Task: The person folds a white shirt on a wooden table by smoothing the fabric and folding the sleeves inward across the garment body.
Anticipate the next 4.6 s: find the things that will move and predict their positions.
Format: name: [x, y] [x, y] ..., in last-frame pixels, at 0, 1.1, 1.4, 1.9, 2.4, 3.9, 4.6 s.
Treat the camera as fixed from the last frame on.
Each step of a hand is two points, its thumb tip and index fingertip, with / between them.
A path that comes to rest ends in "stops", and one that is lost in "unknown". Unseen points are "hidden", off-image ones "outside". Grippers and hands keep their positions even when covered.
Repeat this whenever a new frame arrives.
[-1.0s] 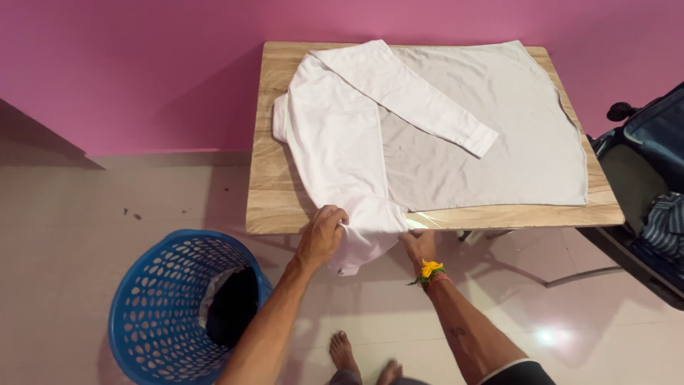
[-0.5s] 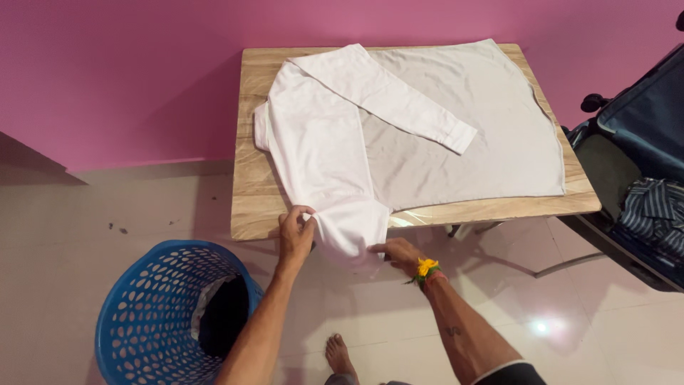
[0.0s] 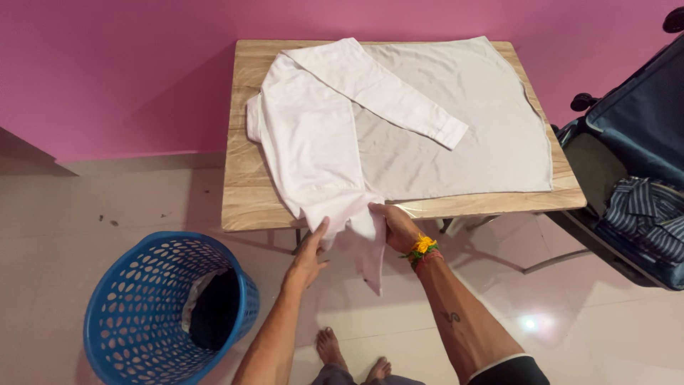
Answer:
white long-sleeved shirt: [374, 134] [384, 146] [387, 148] [379, 147] [367, 137] [379, 153] [371, 155]
left hand: [323, 222]/[319, 223] [343, 172]/[341, 174] [347, 195]/[339, 193] [347, 203]/[354, 200] [337, 148]/[345, 151] [335, 127]/[322, 114] [322, 142]/[312, 144]
right hand: [371, 204]/[362, 208] [373, 220]/[365, 219] [394, 184]/[379, 178] [374, 188]/[365, 192] [358, 199]/[354, 192] [399, 61]/[398, 68] [370, 127]/[382, 128]

